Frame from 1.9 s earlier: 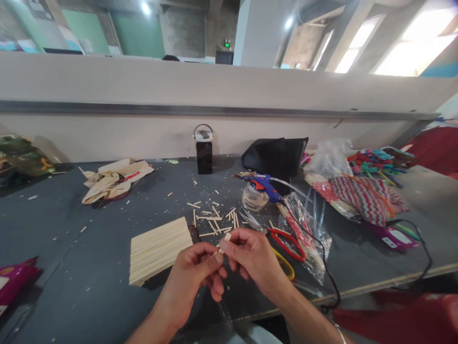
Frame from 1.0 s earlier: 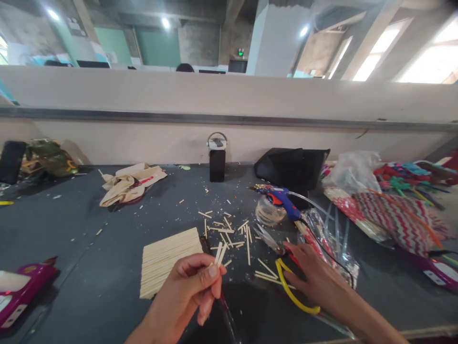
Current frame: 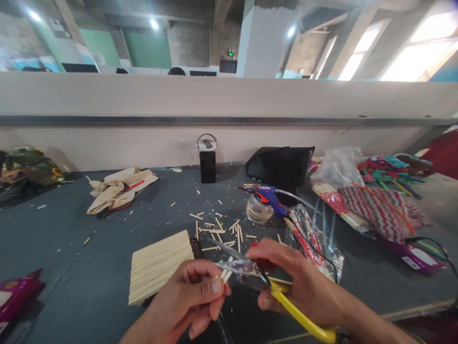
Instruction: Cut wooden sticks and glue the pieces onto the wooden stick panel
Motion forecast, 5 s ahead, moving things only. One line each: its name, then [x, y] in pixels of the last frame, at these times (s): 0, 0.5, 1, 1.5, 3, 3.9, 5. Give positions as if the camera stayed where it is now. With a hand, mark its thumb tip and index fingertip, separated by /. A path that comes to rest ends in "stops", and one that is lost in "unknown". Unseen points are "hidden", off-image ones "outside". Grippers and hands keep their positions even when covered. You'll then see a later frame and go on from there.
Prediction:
scissors with red and yellow handles: [268, 280] [274, 285] [273, 289] [253, 303] [278, 271] stops
thin wooden stick: [225, 272] [225, 283] [229, 287] [214, 302] [236, 291] stops
thin wooden stick: [228, 275] [229, 286] [234, 290] [218, 304] [233, 295] stops
short wooden stick piece: hidden hidden hidden hidden [228, 241] [217, 273] [213, 250]
left hand: [225, 281]/[229, 294] [230, 289]/[233, 301] [230, 299]/[232, 311] [214, 309]/[210, 333] [212, 276]/[220, 284] [215, 261]/[213, 266] [220, 253]/[218, 254]
right hand: [258, 299]/[247, 264] [260, 313]/[251, 271] [258, 306]/[253, 280] [265, 319]/[247, 287] [233, 240]/[231, 243] [230, 262]/[218, 274] [223, 264]/[217, 250]

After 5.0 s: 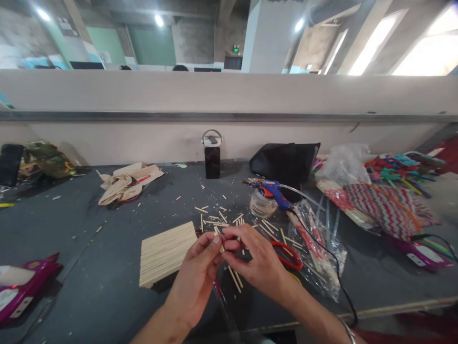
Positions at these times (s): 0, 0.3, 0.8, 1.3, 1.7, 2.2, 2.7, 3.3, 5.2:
scissors with red and yellow handles: [281, 256] [281, 256] [265, 255] [288, 262] [273, 273] [267, 278] [266, 286] [261, 295] [290, 306]
short wooden stick piece: [218, 237] [219, 238] [219, 241] [227, 241] [236, 246] hidden hidden hidden hidden
left hand: [226, 239]/[223, 241] [225, 240]/[222, 243] [225, 244]/[226, 249] [233, 244]/[235, 248] [241, 250]/[243, 255] [237, 255]/[245, 262] [233, 264]/[243, 262] [232, 269]/[246, 271] [270, 285]/[267, 298]
right hand: [228, 251]/[223, 238] [226, 251]/[223, 242] [285, 272]/[268, 248] [279, 266]/[268, 243] [263, 281]/[254, 254] [261, 292]/[249, 261] [262, 300]/[249, 267] [258, 305]/[246, 266] [280, 321]/[276, 316]

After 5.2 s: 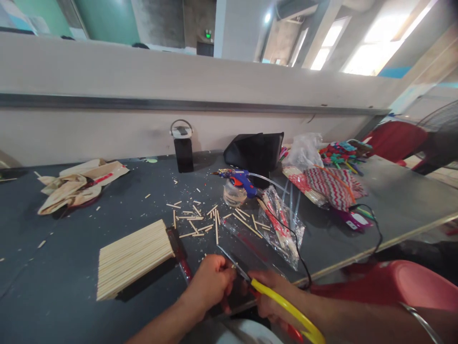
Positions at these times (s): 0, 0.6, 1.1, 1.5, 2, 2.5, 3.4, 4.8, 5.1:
scissors with red and yellow handles: [258, 286] [253, 288] [249, 290] [249, 270] [239, 257] stops
thin wooden stick: [209, 271] [209, 271] [209, 271] [209, 271] [209, 271] [209, 271] [207, 262] [167, 217] [178, 228]
short wooden stick piece: hidden hidden hidden [193, 249] [191, 255] [192, 272] [192, 242] [169, 214] [183, 218]
left hand: [240, 271]/[238, 283] [230, 272]/[232, 287] [226, 276]/[224, 293] [196, 246]/[201, 248] [197, 257]/[199, 256] [195, 272]/[199, 271] [199, 245]/[200, 245] [176, 213]/[181, 217] [187, 220]/[192, 221]

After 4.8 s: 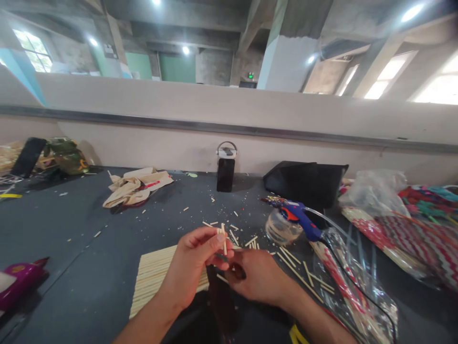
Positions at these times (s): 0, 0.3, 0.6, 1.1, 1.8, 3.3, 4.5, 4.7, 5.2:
thin wooden stick: [224, 239] [233, 256] [231, 253] [231, 249] [231, 240] [245, 236] [244, 232] [239, 230] [240, 226]
short wooden stick piece: [219, 234] [231, 243] [233, 247] [233, 246] [233, 238] [248, 228] [244, 235] [250, 249] [255, 270]
left hand: [227, 235]/[230, 242] [238, 247]/[241, 250] [233, 246]/[235, 253] [236, 251]/[236, 258] [235, 247]/[231, 258] [239, 260]/[245, 257] [249, 245]/[248, 256] [243, 242]/[244, 250] [242, 241]/[242, 249]
right hand: [235, 270]/[233, 274] [235, 237]/[229, 238] [232, 238]/[233, 245] [234, 236]/[233, 240] [232, 239]/[230, 244] [248, 232]/[249, 238] [242, 235]/[241, 242] [249, 239]/[248, 248] [259, 296]/[254, 302]

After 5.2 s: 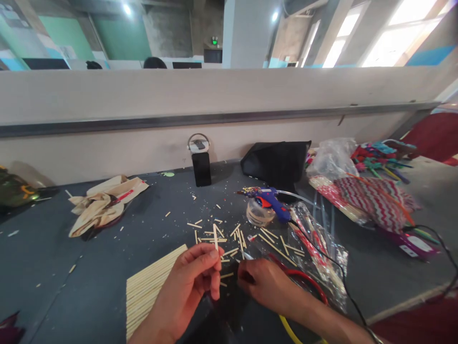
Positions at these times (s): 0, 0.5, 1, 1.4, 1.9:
thin wooden stick: [215, 239] [224, 249] [216, 257] [214, 244] [197, 230]
short wooden stick piece: [236, 271] [242, 288] stops
left hand: [220, 251]/[222, 257] [231, 263]/[229, 273] [222, 259]/[222, 266] [218, 247]/[217, 247] [201, 234]/[201, 237]
right hand: [246, 283]/[242, 288] [225, 239]/[226, 247] [238, 274]/[240, 277] [251, 284]/[254, 290] [273, 204]/[273, 217]

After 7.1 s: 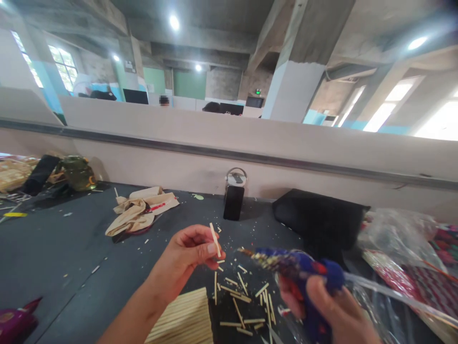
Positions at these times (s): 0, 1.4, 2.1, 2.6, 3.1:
blue hot glue gun: [304, 272] [319, 274] stops
thin wooden stick: [215, 240] [222, 245] [236, 264] stops
short wooden stick piece: hidden hidden [257, 279] [243, 271] [241, 274]
left hand: [220, 245]/[216, 243] [225, 257]/[221, 248] [241, 275]/[238, 266] stops
right hand: [304, 270]/[286, 277] outside [259, 273]/[256, 283] [240, 268]/[243, 277] [239, 272]/[243, 283]

